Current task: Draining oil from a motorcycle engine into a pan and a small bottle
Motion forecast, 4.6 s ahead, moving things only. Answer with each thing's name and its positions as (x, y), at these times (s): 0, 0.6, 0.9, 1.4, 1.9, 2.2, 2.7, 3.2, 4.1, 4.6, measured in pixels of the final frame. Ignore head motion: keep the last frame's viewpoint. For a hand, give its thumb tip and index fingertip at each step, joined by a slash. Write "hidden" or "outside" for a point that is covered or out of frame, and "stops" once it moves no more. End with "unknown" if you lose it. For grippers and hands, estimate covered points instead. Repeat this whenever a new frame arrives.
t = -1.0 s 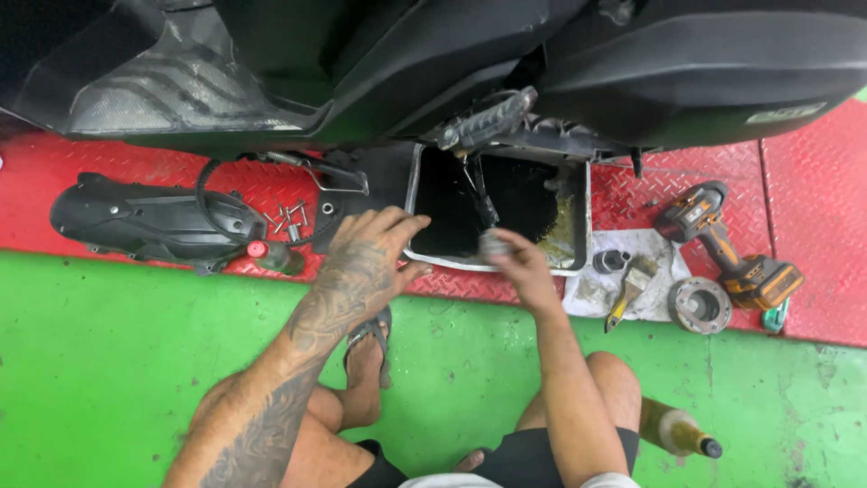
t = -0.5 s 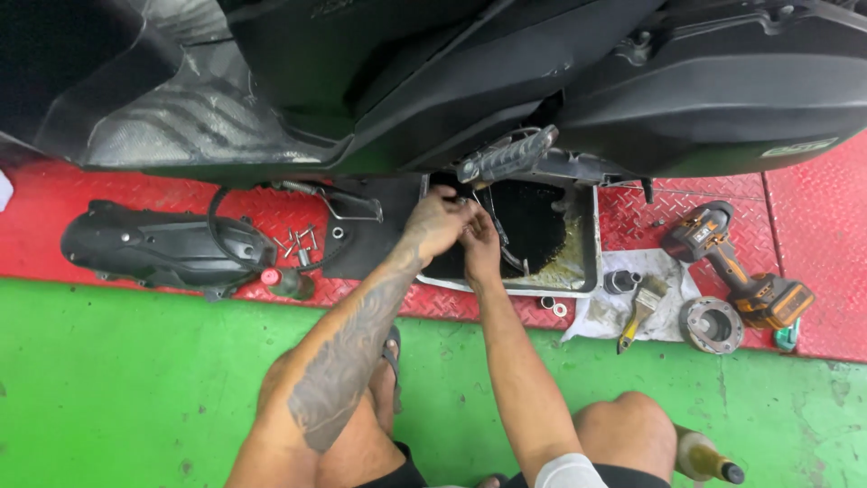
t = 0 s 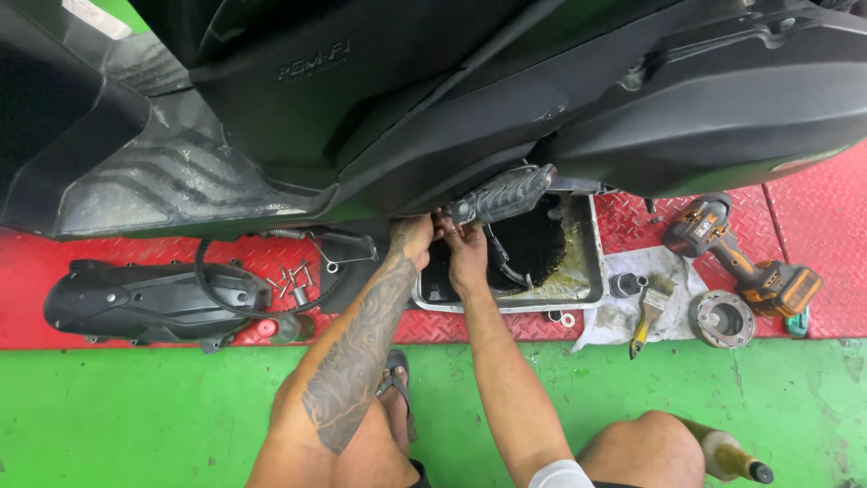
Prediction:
left hand: (435, 194)/(447, 207) (439, 202)/(447, 215) (442, 207)/(449, 222) (449, 215)/(453, 230) (446, 232)/(447, 246) (422, 290)/(420, 279) (272, 342)/(272, 314) (151, 245)/(144, 221) (134, 162)/(118, 124) (133, 163)/(118, 126)
right hand: (441, 218)/(450, 207) (441, 203)/(435, 218) (439, 202)/(451, 202) (438, 203)/(434, 213) (454, 219)/(437, 218) (435, 205)/(436, 204) (437, 198)/(444, 196) (451, 203)/(450, 208) (440, 207)/(446, 204) (435, 198)/(438, 196)

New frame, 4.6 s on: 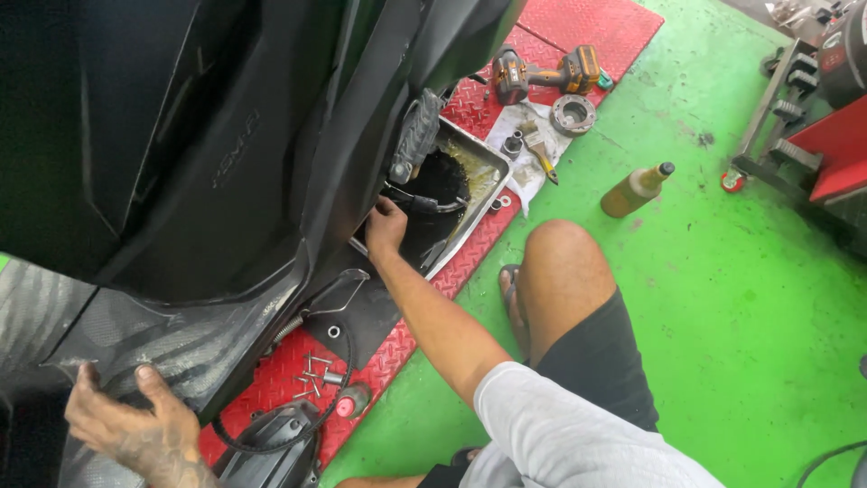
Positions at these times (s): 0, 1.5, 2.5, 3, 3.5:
right hand: (364, 197)/(363, 194) (366, 206)/(365, 198) (684, 126)/(673, 97) (535, 201)/(539, 204) (531, 197)/(519, 201)

